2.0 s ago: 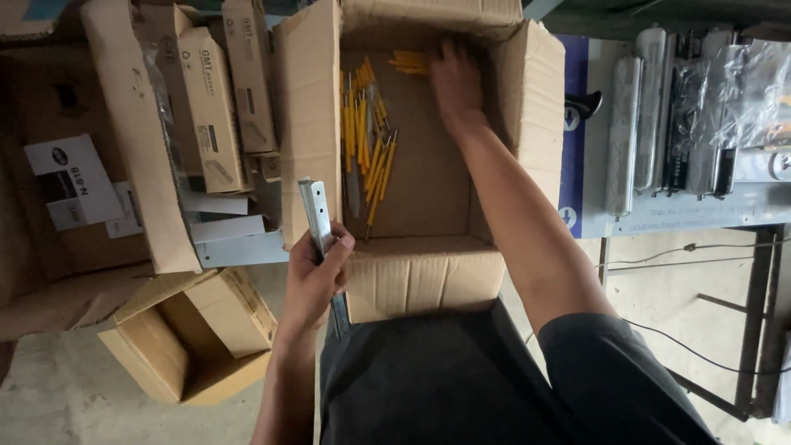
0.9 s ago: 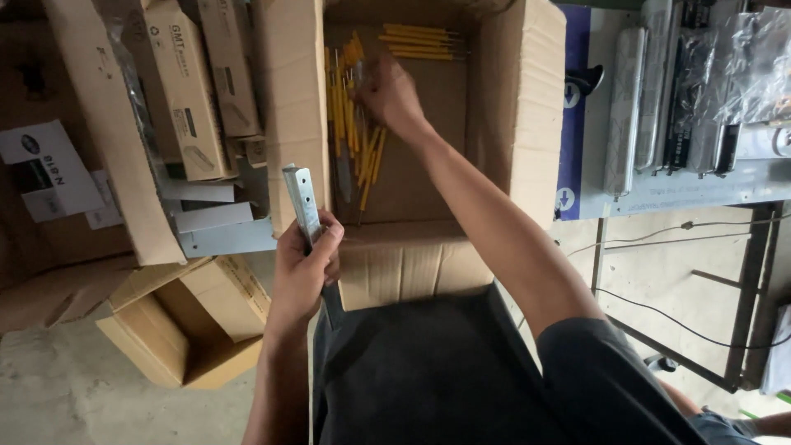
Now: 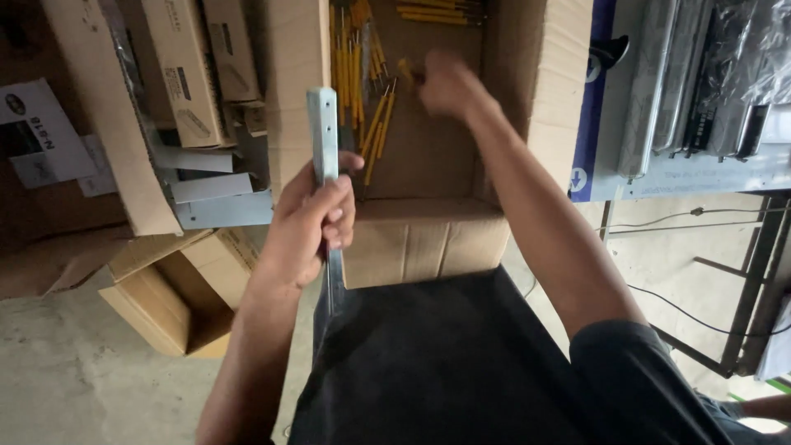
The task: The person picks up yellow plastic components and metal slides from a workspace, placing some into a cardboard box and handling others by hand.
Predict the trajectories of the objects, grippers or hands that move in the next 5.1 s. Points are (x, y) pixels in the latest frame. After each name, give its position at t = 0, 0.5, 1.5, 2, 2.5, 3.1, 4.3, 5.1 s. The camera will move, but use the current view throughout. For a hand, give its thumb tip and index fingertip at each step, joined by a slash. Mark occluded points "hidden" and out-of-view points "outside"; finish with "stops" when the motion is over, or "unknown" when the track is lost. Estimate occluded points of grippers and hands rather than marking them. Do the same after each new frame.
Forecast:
silver metal slide rails: (329, 192) (399, 105) (385, 117) (419, 153) (333, 144) (327, 172) (320, 170) (326, 174)
yellow plastic anchor with screw: (412, 74) (562, 63) (506, 118) (501, 155) (431, 48) (434, 32) hidden hidden
left hand: (346, 183)/(361, 169) (453, 135)/(449, 115) (443, 134)/(439, 127) (463, 169)/(459, 162) (374, 121)/(362, 85) (362, 159)/(369, 141) stops
right hand: (423, 95)/(422, 85) (565, 61)/(561, 59) (602, 110)/(595, 91) (533, 169)/(543, 68) (455, 59)/(439, 47) (425, 45)/(425, 50) (459, 45)/(454, 49) (392, 39)/(367, 3)

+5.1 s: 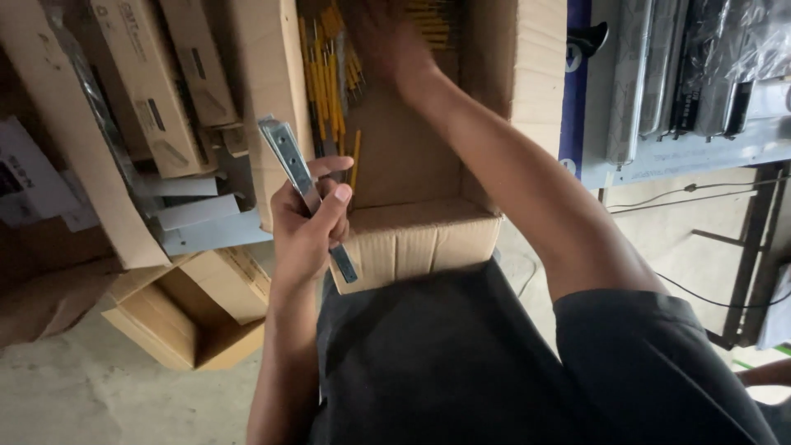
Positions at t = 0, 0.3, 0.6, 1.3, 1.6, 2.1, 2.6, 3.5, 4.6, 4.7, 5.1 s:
yellow plastic anchor with screw: (356, 158) (356, 158) (356, 158) (356, 158) (356, 158) (354, 170) (379, 166) (409, 29) (408, 44) (408, 44) hidden
long metal screw: hidden hidden hidden hidden hidden (347, 201) (354, 187) (357, 170) stops
left hand: (343, 184)/(349, 163) (342, 185)/(347, 162) (341, 185)/(346, 163) (337, 187)/(344, 164) (344, 189)/(349, 166) (304, 181)/(327, 157) (322, 181)/(337, 156) (337, 178)/(347, 155) stops
right hand: (370, 44)/(342, 10) (383, 51)/(358, 23) (393, 53)/(350, 17) (393, 41)/(380, 20) (433, 30)/(425, 19) (371, 159)/(352, 161) (394, 159)/(378, 169) (422, 41)/(411, 36) (421, 75)/(417, 61) (410, 94)/(407, 75) (396, 55)/(405, 59)

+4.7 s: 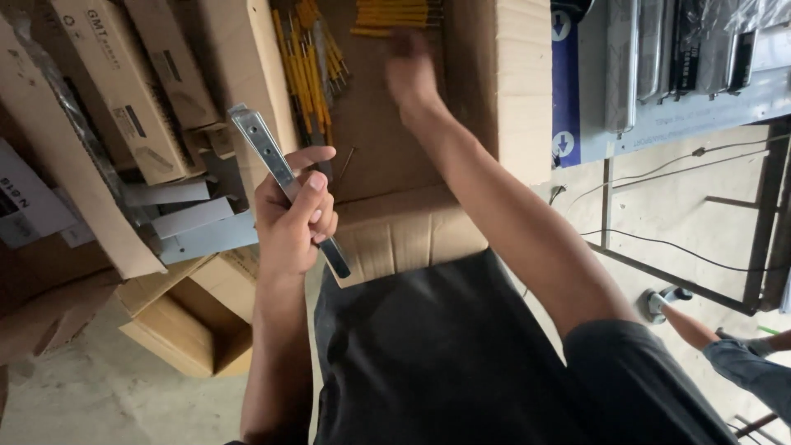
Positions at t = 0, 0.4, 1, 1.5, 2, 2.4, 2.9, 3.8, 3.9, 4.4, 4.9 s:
silver metal slide rails: (292, 189) (291, 190) (279, 192) (282, 193) (288, 196) (288, 196) (292, 193) (283, 195) stops
bunch of yellow plastic anchors: hidden hidden (295, 83) (300, 75) (346, 61) (407, 46) (404, 81) (394, 41) (390, 39) (392, 30) (394, 23)
left hand: (322, 173)/(332, 153) (323, 176)/(332, 152) (305, 175)/(319, 154) (305, 176)/(319, 153) (313, 177)/(326, 156) (312, 176)/(328, 158) (314, 176)/(331, 155) (307, 178)/(322, 157) (306, 177)/(322, 157) (304, 182)/(318, 160) (310, 178)/(323, 158)
right hand: (400, 81)/(395, 63) (381, 43)/(391, 46) (359, 60)/(361, 60) (301, 93)/(320, 84) (376, 83)/(368, 72) (440, 43)/(434, 50) (392, 78)/(380, 77) (398, 49)/(390, 36) (407, 42)/(393, 34) (371, 35)/(373, 23) (419, 54)/(419, 66)

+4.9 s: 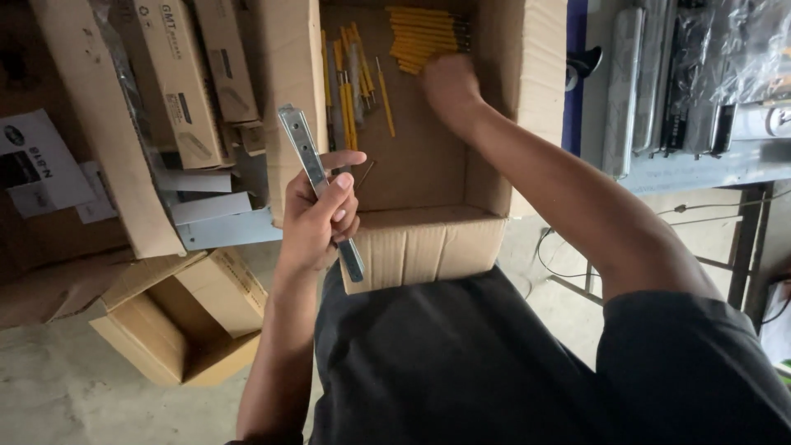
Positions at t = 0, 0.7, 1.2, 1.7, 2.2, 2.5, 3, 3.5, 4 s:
yellow plastic anchor with screw: (387, 106) (387, 106) (398, 128) (406, 112) (431, 85) (424, 89) (425, 90) (430, 87) hidden
right hand: (440, 87)/(438, 98) (439, 92)/(441, 101) (392, 125)/(406, 122) (423, 110)/(416, 108) (432, 110)/(434, 94) (453, 102)/(442, 58) (450, 98)/(422, 67) (434, 89)/(410, 71) (378, 110)/(418, 59)

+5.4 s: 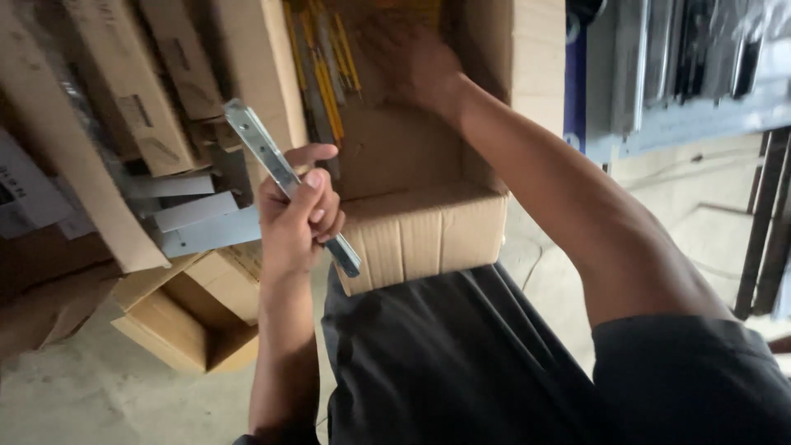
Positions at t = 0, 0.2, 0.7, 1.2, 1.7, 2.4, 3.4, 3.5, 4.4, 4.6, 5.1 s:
silver metal slide rails: (294, 188) (290, 193) (289, 196) (296, 192) (306, 194) (300, 190) (308, 190) (306, 191) (314, 176) (299, 184) (291, 243)
yellow plastic anchor with screw: (350, 57) (350, 57) (350, 57) (349, 64) (411, 81) (419, 69) (413, 58) (413, 58) (413, 58) (413, 58) hidden
pair of yellow plastic anchors: hidden hidden (331, 101) (331, 101) (331, 101) (331, 101) (331, 101) (331, 101) (350, 172) (331, 176) (322, 236)
left hand: (317, 171)/(333, 150) (316, 173)/(330, 152) (314, 174)/(329, 154) (319, 170)/(335, 151) (324, 175)/(339, 152) (324, 172)/(337, 149) (334, 170)/(348, 149) (330, 172)/(345, 149) (342, 149)/(350, 143) (324, 156)/(339, 155) (306, 216)/(324, 203)
right hand: (381, 89)/(358, 32) (370, 68)/(363, 18) (378, 57)/outside (357, 33)/(354, 32) (429, 66)/(417, 72) (385, 77)/(394, 60) (418, 91)/(414, 88) (411, 102)/(415, 90) (360, 195)/(357, 186) (365, 155)/(358, 156) (359, 82)/(346, 72)

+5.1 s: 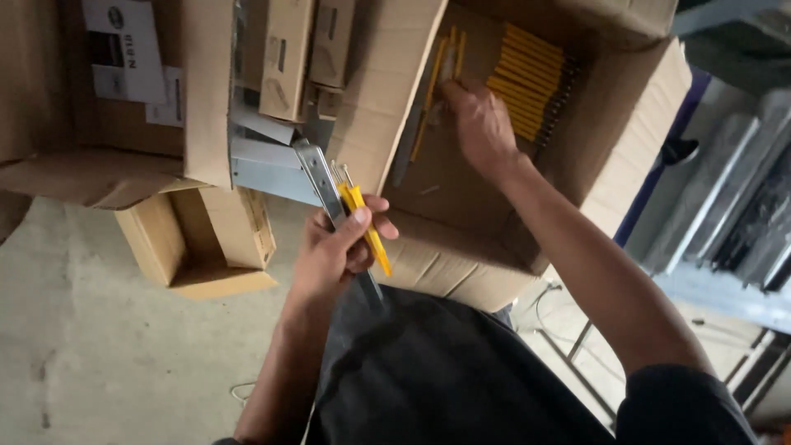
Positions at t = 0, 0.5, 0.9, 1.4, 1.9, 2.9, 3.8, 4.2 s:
silver metal slide rails: (340, 222) (363, 261) (362, 235) (370, 222) (352, 241) (417, 232) (515, 108) (499, 120)
pair of yellow plastic anchors: (367, 230) (390, 261) (384, 243) (395, 228) (381, 253) (448, 249) (476, 130) hidden
yellow plastic anchor sleeve: hidden hidden hidden (417, 183) (410, 215) (483, 214) (476, 142) hidden
long metal screw: (429, 190) (429, 190) (429, 190) (452, 169) (471, 152) (508, 182) hidden hidden
left hand: (366, 207)/(383, 203) (385, 241)/(401, 236) (382, 218)/(399, 210) (405, 209)/(412, 220) (391, 242)/(397, 246) (461, 240)/(460, 250) (509, 120)/(500, 114) (495, 115)/(503, 128)
right hand: (452, 115)/(445, 101) (442, 106)/(436, 101) (447, 131)/(434, 129) (420, 206)/(415, 183) (506, 181)/(497, 178) (540, 212)/(498, 159) (487, 157)/(494, 144) (489, 149)/(491, 146)

